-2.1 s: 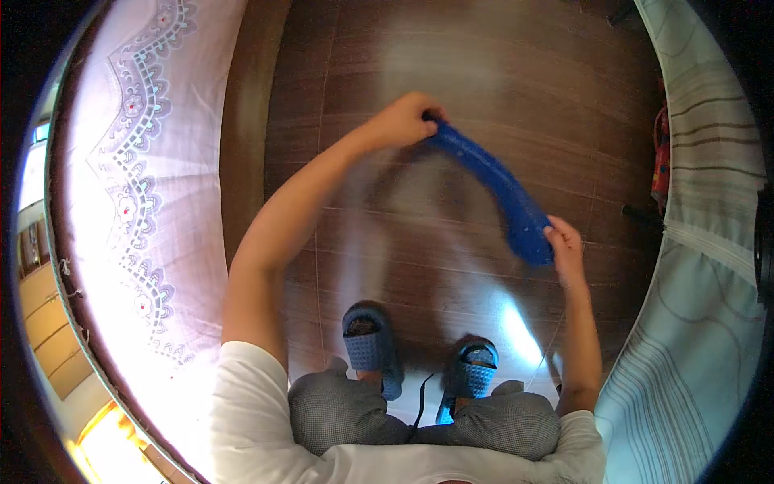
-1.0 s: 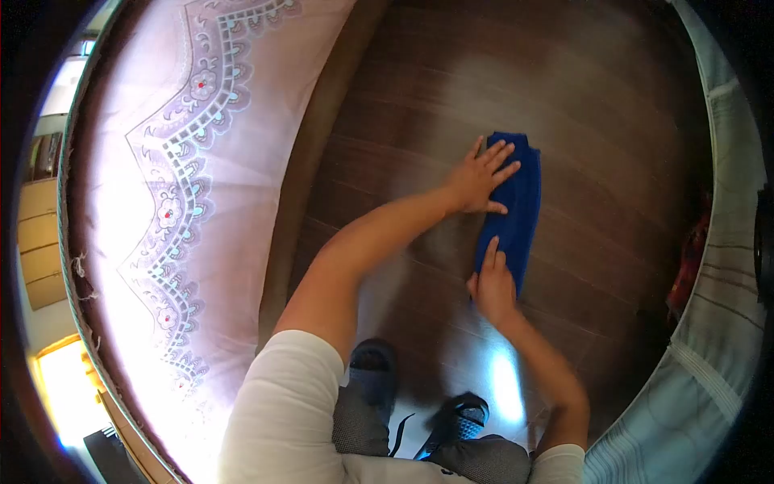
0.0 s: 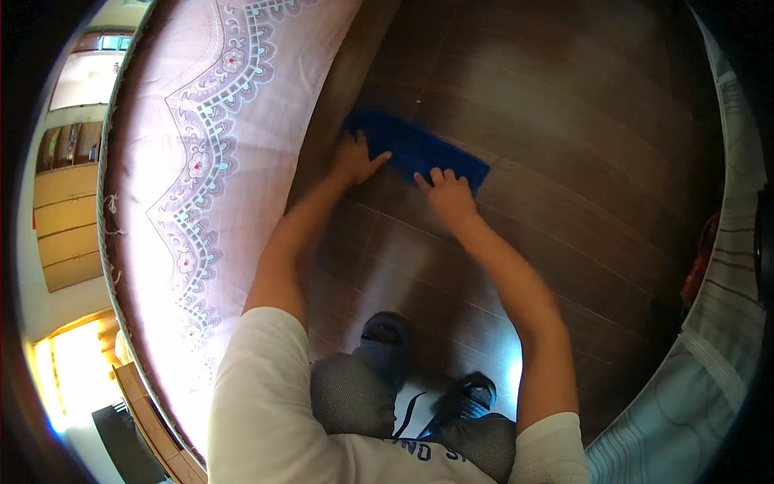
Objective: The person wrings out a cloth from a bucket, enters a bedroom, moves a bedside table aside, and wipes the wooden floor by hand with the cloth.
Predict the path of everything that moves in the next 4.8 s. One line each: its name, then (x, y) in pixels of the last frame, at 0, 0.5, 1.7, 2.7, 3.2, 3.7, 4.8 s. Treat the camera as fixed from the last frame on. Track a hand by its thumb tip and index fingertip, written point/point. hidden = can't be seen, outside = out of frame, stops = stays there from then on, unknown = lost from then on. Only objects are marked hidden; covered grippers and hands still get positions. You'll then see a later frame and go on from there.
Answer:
blue cleaning cloth: (417, 149) (416, 231) (499, 346) (526, 260) (514, 271) (537, 257) (550, 224)
left hand: (388, 156)/(355, 130) (382, 279)/(363, 263) (436, 313)/(440, 312) (482, 211)/(485, 209) (462, 235)/(471, 229) (483, 208)/(490, 201) (481, 213)/(486, 207)
right hand: (434, 194)/(420, 177) (461, 251)/(446, 244) (544, 372)/(536, 357) (575, 282)/(572, 274) (548, 314)/(559, 296) (597, 290)/(602, 283) (583, 296)/(590, 291)

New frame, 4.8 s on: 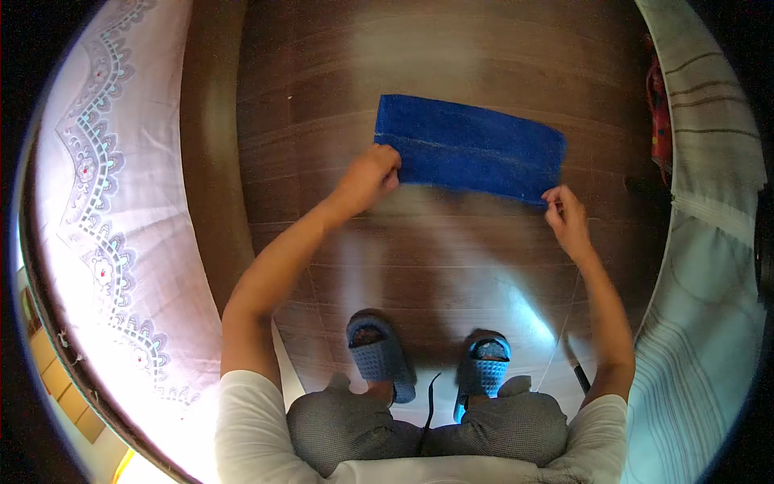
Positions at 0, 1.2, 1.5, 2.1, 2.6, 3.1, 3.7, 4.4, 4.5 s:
blue cleaning cloth: (470, 149) (475, 150) (483, 151) outside (471, 156) (470, 166) (464, 148) (342, 103) (322, 121)
left hand: (392, 173)/(394, 164) (399, 177)/(399, 158) (385, 162)/(383, 148) outside (364, 226)/(375, 215) (368, 176)/(374, 162) (426, 192)/(446, 163) (300, 140)/(310, 112) (290, 164)/(294, 134)
right hand: (546, 206)/(550, 198) (565, 183)/(565, 175) (588, 166)/(588, 159) (725, 144)/(725, 124) (545, 263)/(539, 251) (573, 198)/(568, 189) (497, 187)/(489, 157) (357, 158)/(347, 125) (341, 174)/(328, 141)

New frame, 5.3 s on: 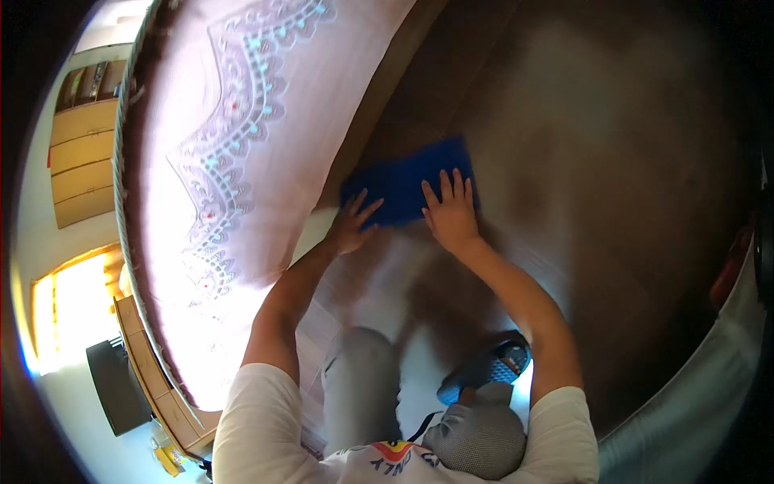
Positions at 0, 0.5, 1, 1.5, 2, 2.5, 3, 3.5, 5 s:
blue cleaning cloth: (408, 185) (387, 212) (454, 311) (452, 318) (480, 284) (628, 320) (612, 368) (524, 331) (439, 356)
left hand: (374, 228)/(380, 200) (354, 254)/(353, 234) (420, 356)/(432, 335) (415, 339)/(438, 337) (463, 330)/(483, 311) (591, 343)/(609, 339) (588, 353)/(597, 357) (496, 295)/(513, 309) (399, 325)/(406, 315)
right hand: (425, 209)/(426, 182) (399, 236)/(389, 213) (482, 335)/(466, 313) (442, 314)/(478, 286) (466, 282)/(474, 244) (639, 307)/(670, 303) (600, 377)/(621, 390) (484, 364)/(496, 348) (481, 383)/(483, 374)

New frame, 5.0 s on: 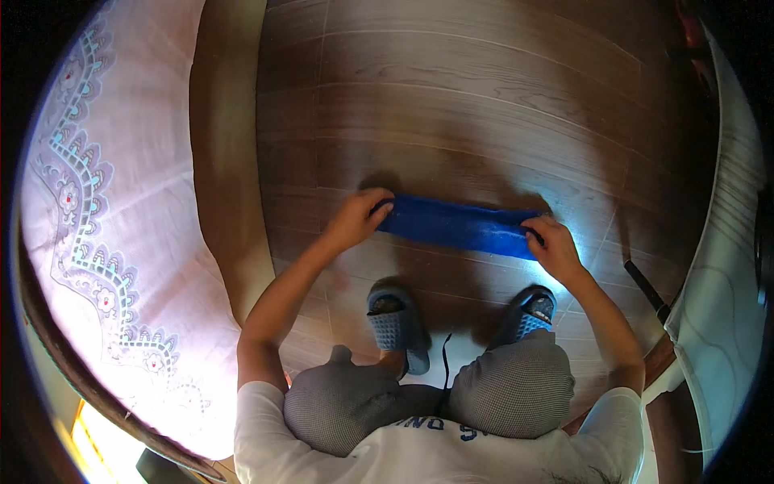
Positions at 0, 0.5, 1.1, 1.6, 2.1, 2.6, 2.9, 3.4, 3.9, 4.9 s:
blue cleaning cloth: (460, 226) (447, 221) (409, 201) (318, 194) (323, 279) (330, 314) (334, 302) (460, 314) (466, 278) (601, 337)
left hand: (387, 211)/(389, 196) (418, 261)/(416, 225) (392, 207)/(380, 177) (304, 199)/(283, 179) (311, 298)/(290, 288) (345, 351)/(334, 343) (359, 348)/(351, 338) (421, 345)/(426, 335) (456, 334)/(455, 320) (550, 369)/(564, 362)
right hand: (530, 237)/(526, 224) (508, 260)/(485, 232) (445, 260)/(433, 230) (367, 238)/(341, 218) (361, 287)/(339, 282) (333, 320)/(324, 291) (327, 313)/(309, 278) (450, 307)/(485, 282) (449, 285)/(457, 239) (587, 341)/(618, 323)

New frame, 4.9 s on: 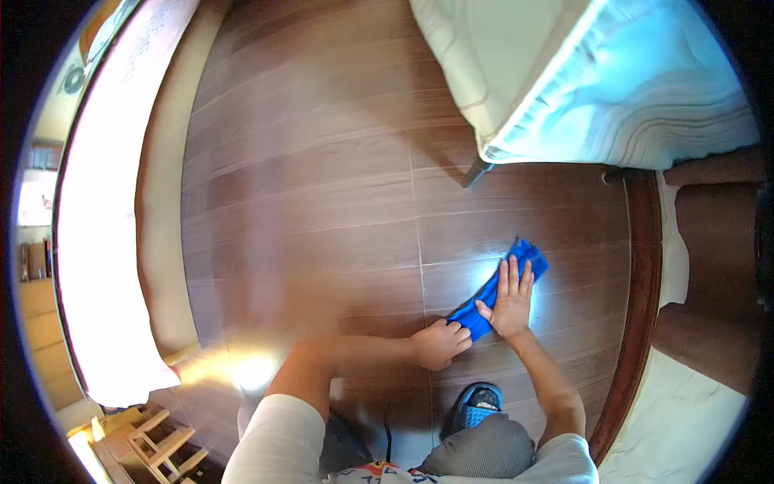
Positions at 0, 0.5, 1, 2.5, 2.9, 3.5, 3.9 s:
blue cleaning cloth: (496, 292) (504, 203) (554, 182) (584, 302) (583, 277) (541, 249) (533, 328)
left hand: (448, 360)/(462, 344) (507, 253)/(506, 230) (543, 231)/(547, 200) (542, 325)/(551, 317) (554, 252)/(558, 249) (483, 260)/(487, 253) (475, 354)/(480, 347)
right hand: (475, 302)/(505, 261) (491, 189)/(506, 148) (562, 162)/(584, 145) (592, 307)/(614, 304) (586, 317)/(597, 303) (576, 278)/(574, 259) (569, 348)/(567, 329)

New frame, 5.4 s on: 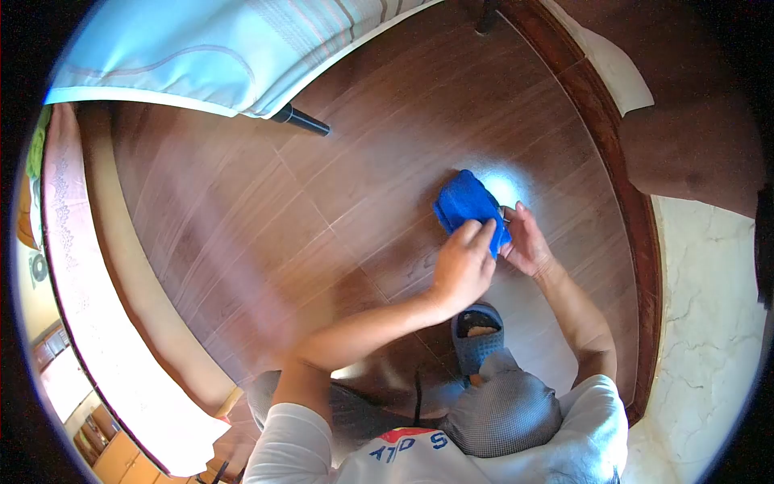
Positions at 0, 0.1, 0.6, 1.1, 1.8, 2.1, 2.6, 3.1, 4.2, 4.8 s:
blue cleaning cloth: (469, 211) (473, 215) (566, 278) (567, 164) (589, 283) (580, 213) hidden hidden (480, 206) (526, 205)
left hand: (486, 250)/(492, 221) (499, 269)/(505, 239) (458, 278)/(475, 262) (359, 222)/(368, 198) (328, 241)/(336, 179) (327, 241)/(333, 176) (328, 242)/(333, 178) (327, 239)/(333, 178) (328, 243)/(324, 197) (280, 353)/(270, 329)
right hand: (515, 203)/(491, 209) (508, 223)/(491, 220) (577, 298)/(573, 268) (582, 184)/(579, 154) (593, 298)/(602, 284) (581, 233)/(583, 211) unknown

